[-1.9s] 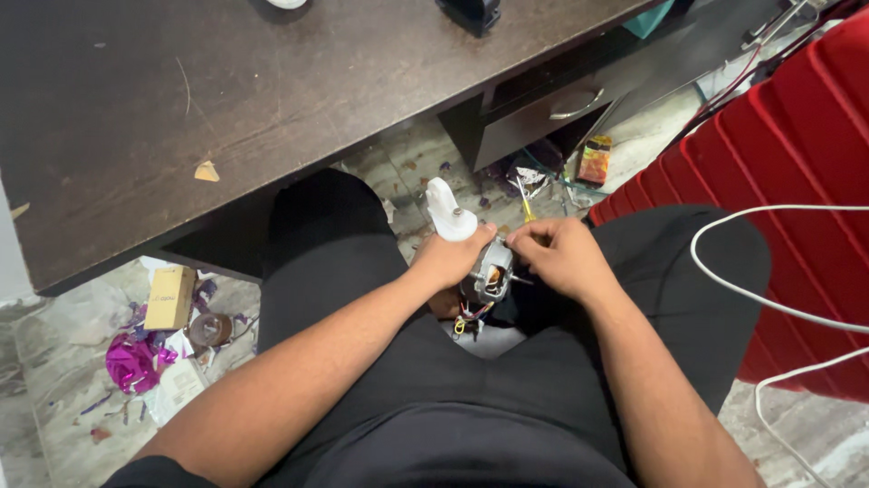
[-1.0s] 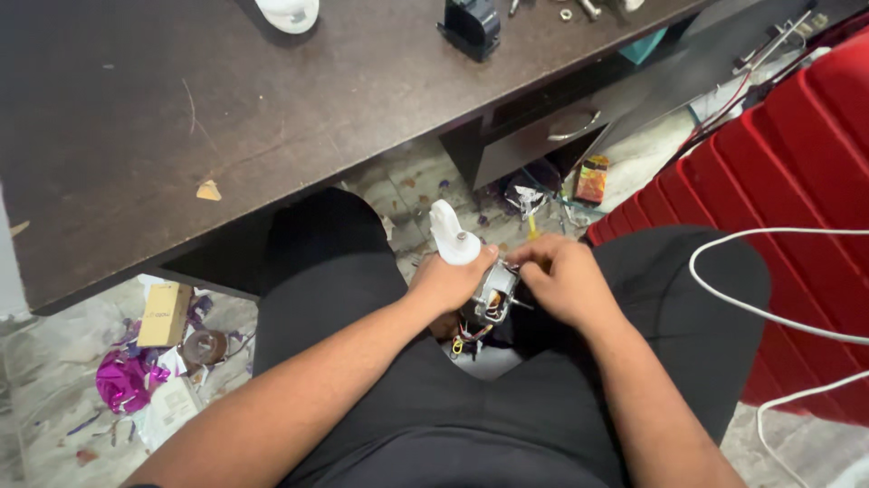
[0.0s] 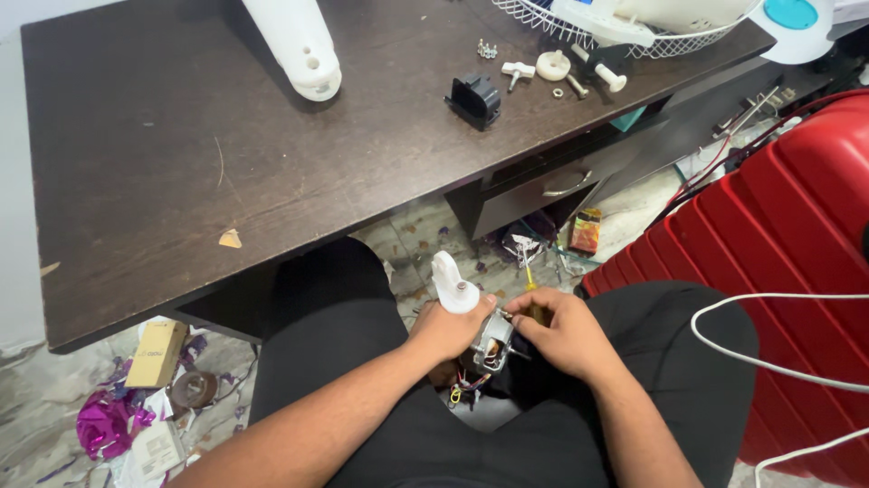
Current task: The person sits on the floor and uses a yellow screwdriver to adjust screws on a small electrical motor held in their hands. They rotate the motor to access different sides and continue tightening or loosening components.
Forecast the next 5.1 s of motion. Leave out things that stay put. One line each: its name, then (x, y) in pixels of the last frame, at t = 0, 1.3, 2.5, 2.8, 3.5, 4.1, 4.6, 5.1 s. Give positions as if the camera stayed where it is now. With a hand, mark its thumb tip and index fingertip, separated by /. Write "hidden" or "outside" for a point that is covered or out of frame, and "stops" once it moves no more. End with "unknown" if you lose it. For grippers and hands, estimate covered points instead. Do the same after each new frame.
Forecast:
metal fan motor with white plastic bracket: (486, 342) (487, 347) (487, 343) (489, 346) (491, 343) (437, 357) (425, 379) (426, 392)
yellow screwdriver: (531, 285) (530, 289) (531, 288) (529, 287) (537, 281) (438, 266) (421, 298) (423, 325)
left hand: (492, 299)/(484, 309) (492, 302)/(481, 310) (491, 299)/(481, 305) (492, 302)/(481, 310) (494, 289)/(482, 303) (414, 308)/(424, 319) (398, 330)/(409, 343) (403, 342)/(417, 353)
right hand: (518, 321)/(513, 312) (520, 317)/(513, 309) (511, 316)/(520, 326) (510, 318)/(517, 322) (518, 313)/(522, 313) (435, 308)/(437, 299) (426, 341)/(417, 327) (425, 371)/(428, 359)

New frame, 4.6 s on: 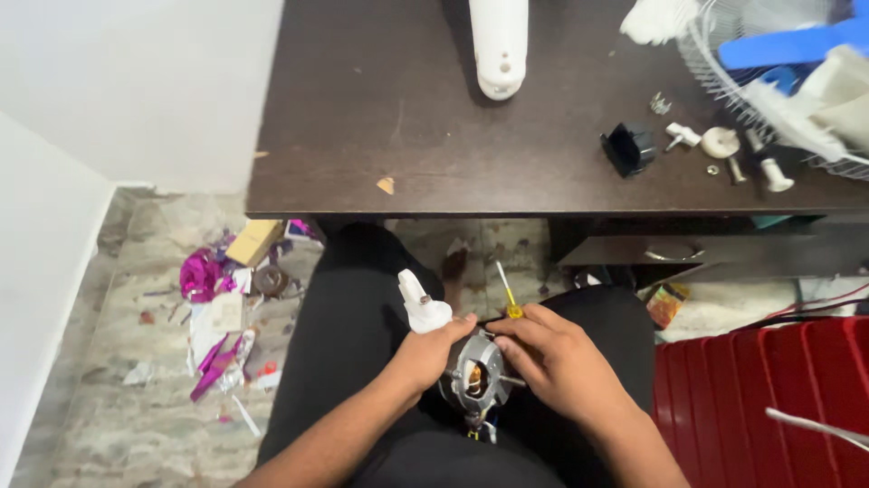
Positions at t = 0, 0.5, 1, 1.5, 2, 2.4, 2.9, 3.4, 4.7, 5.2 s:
metal fan motor with white plastic bracket: (472, 371) (466, 382) (464, 384) (467, 378) (471, 375) (465, 381) (488, 341) (480, 350) (470, 391) (471, 391)
yellow screwdriver: (513, 306) (501, 329) (501, 338) (497, 354) (507, 344) (530, 345) (621, 89) (600, 221) (510, 446) (513, 448)
long metal screw: hidden hidden hidden hidden hidden (486, 383) (533, 274) (586, 150) stops
left hand: (470, 317)/(473, 333) (468, 329)/(474, 344) (476, 334)/(485, 360) (480, 337)/(485, 352) (481, 329)/(488, 355) (473, 329)/(483, 356) (468, 296)/(478, 317) (469, 297)/(482, 318) (491, 345)/(490, 364) (491, 347)/(490, 366)
right hand: (500, 346)/(496, 329) (483, 369)/(489, 359) (482, 375)/(483, 363) (485, 396)/(482, 378) (491, 380)/(493, 370) (503, 385)/(508, 367) (568, 135)/(576, 135) (581, 275)/(576, 226) (491, 435)/(501, 427) (489, 438)/(501, 430)

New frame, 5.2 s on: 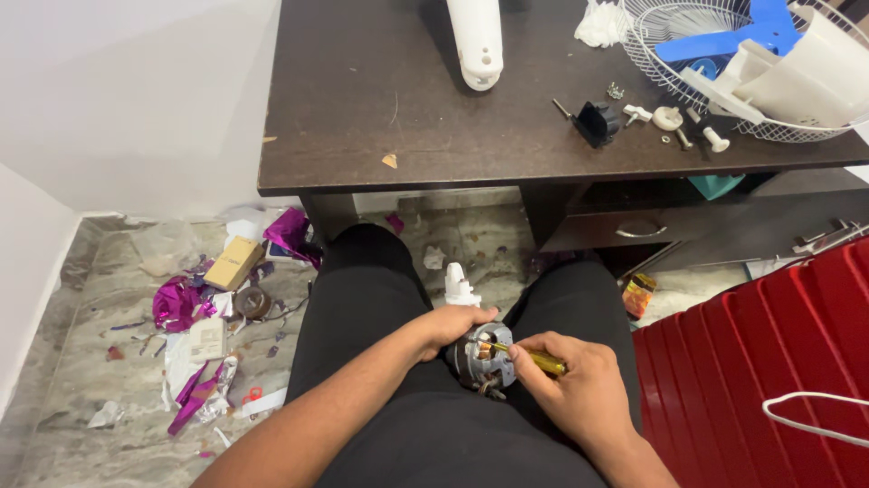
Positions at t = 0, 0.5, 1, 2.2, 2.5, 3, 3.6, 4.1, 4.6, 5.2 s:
metal fan motor with white plastic bracket: (482, 355) (483, 352) (486, 339) (494, 336) (498, 337) (501, 352) (501, 353) (502, 349) (504, 352) (508, 354)
yellow screwdriver: (535, 357) (532, 355) (532, 340) (549, 300) (537, 298) (530, 310) (543, 306) (537, 301) (535, 298) (531, 291)
left hand: (494, 311)/(495, 331) (493, 308)/(495, 330) (485, 296)/(494, 317) (479, 287)/(497, 310) (484, 280)/(512, 312) (495, 301)/(512, 332) (505, 302)/(516, 327) (508, 294)/(523, 325) (510, 301)/(522, 328) (510, 301)/(521, 326)
right hand: (514, 351)/(522, 346) (514, 347)/(522, 345) (519, 339)/(525, 326) (556, 294)/(546, 291) (540, 300)/(601, 247) (525, 309)/(570, 267) (536, 303)/(586, 268) (532, 300)/(571, 261) (529, 297)/(568, 264) (535, 290)/(542, 245)

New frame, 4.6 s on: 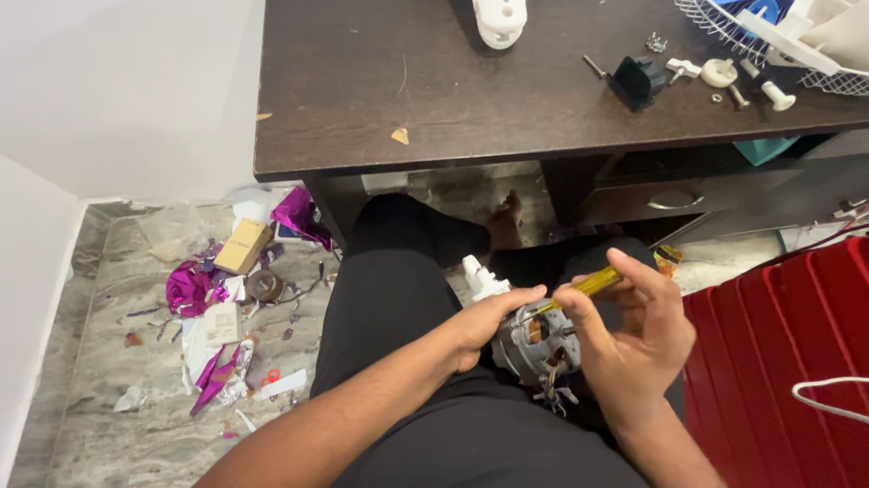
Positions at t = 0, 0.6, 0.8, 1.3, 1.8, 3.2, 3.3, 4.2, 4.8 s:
yellow screwdriver: (576, 290) (569, 281) (567, 282) (572, 279) (567, 290) (573, 276) (568, 274) (570, 269) (558, 313)
right hand: (569, 288)/(614, 251) (574, 280)/(581, 230) (575, 273)/(574, 237) (563, 291)/(588, 246) (565, 283)/(577, 248) (577, 274)/(595, 230) (582, 275)/(596, 234) (580, 271)/(587, 219) (527, 324)/(537, 300)

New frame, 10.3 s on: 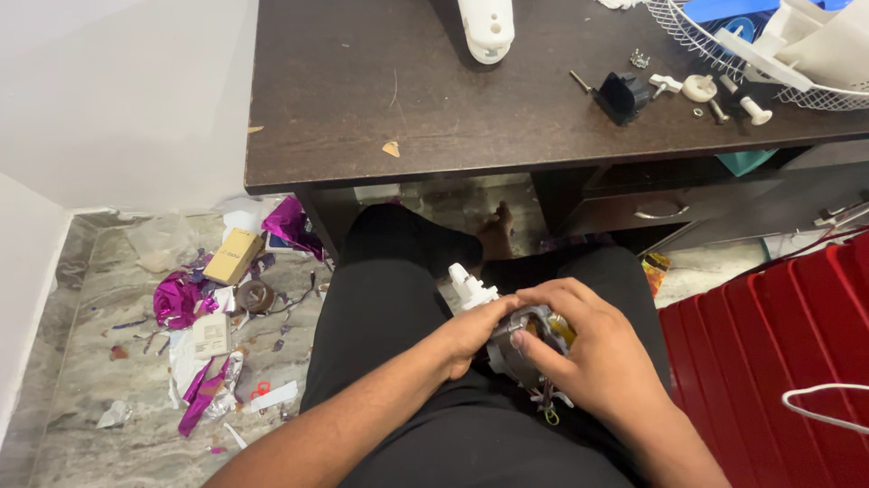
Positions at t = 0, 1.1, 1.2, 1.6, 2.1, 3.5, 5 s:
metal fan motor with white plastic bracket: (519, 346) (512, 352) (511, 350) (514, 352) (516, 352) (514, 345) (488, 330)
yellow screwdriver: (561, 327) (554, 333) (551, 332) (552, 332) (560, 335) (568, 326) (632, 368)
long metal screw: hidden hidden hidden hidden hidden (511, 327) (537, 97)
left hand: (518, 297)/(536, 313) (517, 296)/(535, 315) (518, 295)/(534, 312) (521, 294)/(538, 315) (522, 295)/(539, 314) (521, 293)/(536, 315) (481, 283)/(509, 305)
right hand: (517, 335)/(520, 297) (517, 336)/(519, 316) (518, 334)/(525, 320) (521, 333)/(522, 320) (527, 334)/(524, 304) (536, 328)/(537, 315) (684, 344)/(628, 334)

